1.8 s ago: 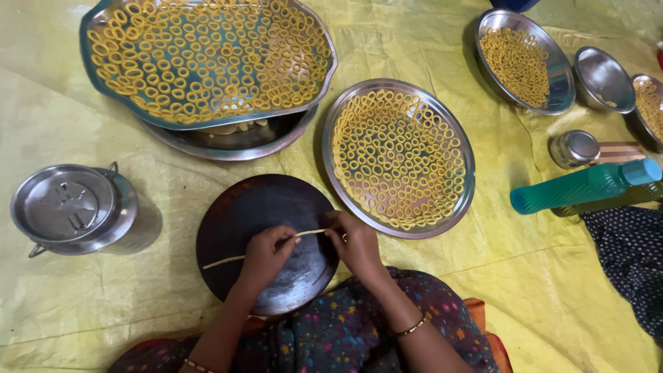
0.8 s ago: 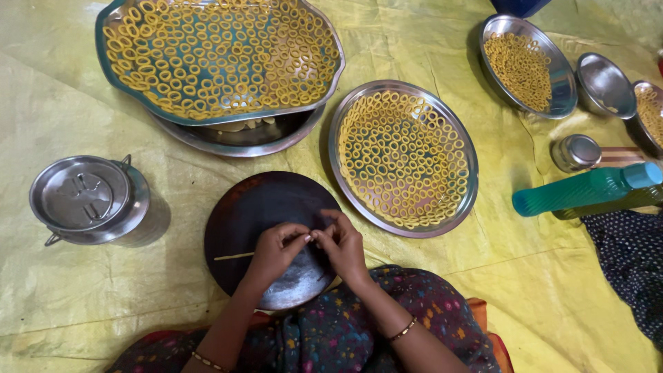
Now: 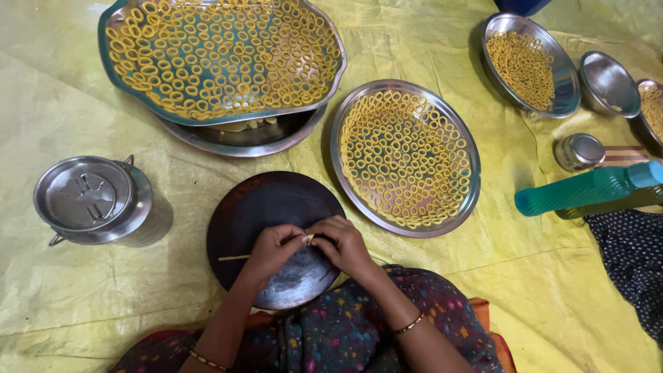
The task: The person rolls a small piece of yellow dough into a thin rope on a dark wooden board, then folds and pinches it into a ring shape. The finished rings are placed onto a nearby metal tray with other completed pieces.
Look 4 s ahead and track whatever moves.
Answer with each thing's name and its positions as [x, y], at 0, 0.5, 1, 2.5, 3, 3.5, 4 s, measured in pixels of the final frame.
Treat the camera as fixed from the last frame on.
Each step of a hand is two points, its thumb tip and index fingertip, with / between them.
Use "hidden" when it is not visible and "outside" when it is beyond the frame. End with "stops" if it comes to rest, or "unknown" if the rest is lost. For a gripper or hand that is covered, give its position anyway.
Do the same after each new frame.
small yellow dough ring: [310, 238] [316, 236] [317, 240] [306, 235] [297, 224] stops
left hand: [305, 239]/[309, 240] [307, 240]/[307, 236] [311, 238]/[311, 228] [298, 234]/[303, 235] [296, 232]/[298, 227] [289, 224]/[295, 221] [291, 225]/[298, 224]
right hand: [313, 243]/[310, 233] [320, 238]/[319, 231] [321, 233]/[318, 218] [323, 232]/[318, 222] [315, 235]/[310, 229] [310, 239]/[306, 233] [309, 239]/[304, 232]

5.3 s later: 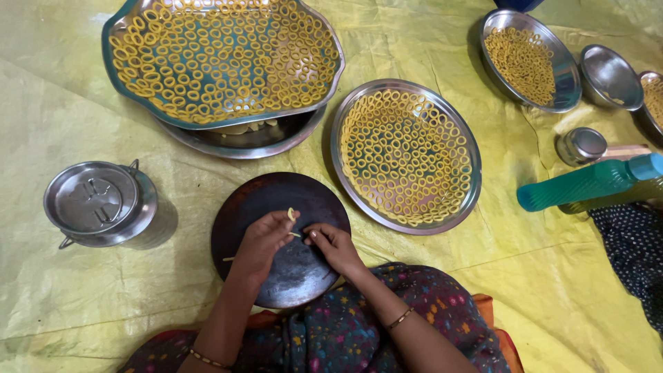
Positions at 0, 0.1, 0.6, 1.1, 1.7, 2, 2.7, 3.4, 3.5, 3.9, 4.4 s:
small yellow dough ring: [291, 214] [292, 217] [286, 214] [282, 212] [294, 213] [313, 210] [337, 209] [348, 160] [346, 160] [345, 156] hidden
left hand: [287, 222]/[292, 217] [292, 226]/[295, 217] [287, 222]/[290, 213] [281, 217]/[284, 211] [280, 214]/[292, 213] [288, 216]/[314, 211] [310, 227]/[318, 220] [292, 221]/[297, 216] stops
right hand: [312, 233]/[306, 233] [312, 233]/[306, 233] [311, 236]/[305, 232] [310, 236]/[305, 232] [323, 223]/[321, 214] [323, 223]/[327, 214] [343, 212]/[343, 209] [350, 161]/[354, 160] [348, 162]/[352, 161] [345, 156]/[349, 159] [349, 176]/[354, 176]

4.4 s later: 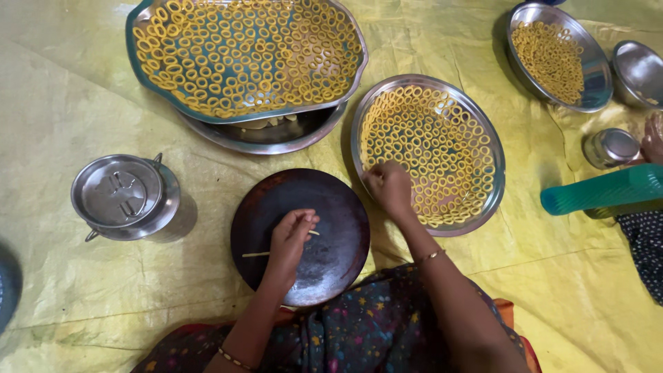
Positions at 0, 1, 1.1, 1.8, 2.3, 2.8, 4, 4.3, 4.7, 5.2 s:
thin yellow dough rope: [266, 254] [266, 254] [266, 254] [266, 254] [276, 271] [283, 254] [314, 234] [312, 226] [310, 234] [316, 236]
left hand: [309, 217]/[315, 213] [247, 197]/[254, 191] [245, 196]/[253, 191] [266, 200]/[273, 196] [274, 200]/[281, 197] [280, 205]/[284, 199] [320, 237]/[315, 237] [314, 225]/[319, 226] [315, 225]/[317, 225] [320, 230]/[322, 227]
right hand: [367, 175]/[372, 175] [408, 209]/[408, 207] [415, 217]/[415, 210] [311, 241]/[313, 232] [310, 242]/[313, 230] [340, 238]/[341, 232] [345, 217]/[346, 212] [343, 222]/[341, 218] [336, 230]/[332, 218] [331, 228]/[328, 213]

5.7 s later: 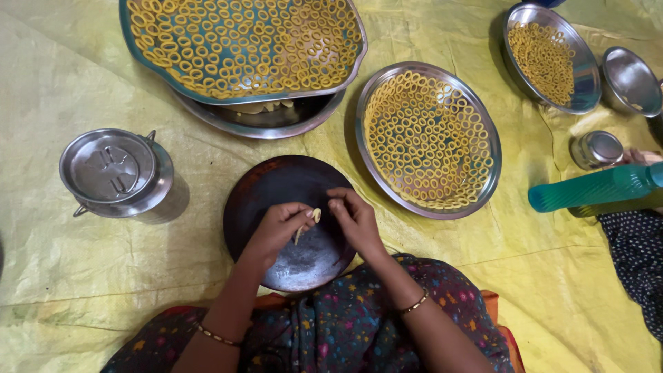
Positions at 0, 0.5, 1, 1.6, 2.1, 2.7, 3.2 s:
right hand: [330, 204]/[328, 194] [320, 223]/[315, 216] [328, 213]/[326, 205] [329, 207]/[323, 198] [324, 215]/[321, 199] [326, 215]/[324, 198] [330, 208]/[327, 196]

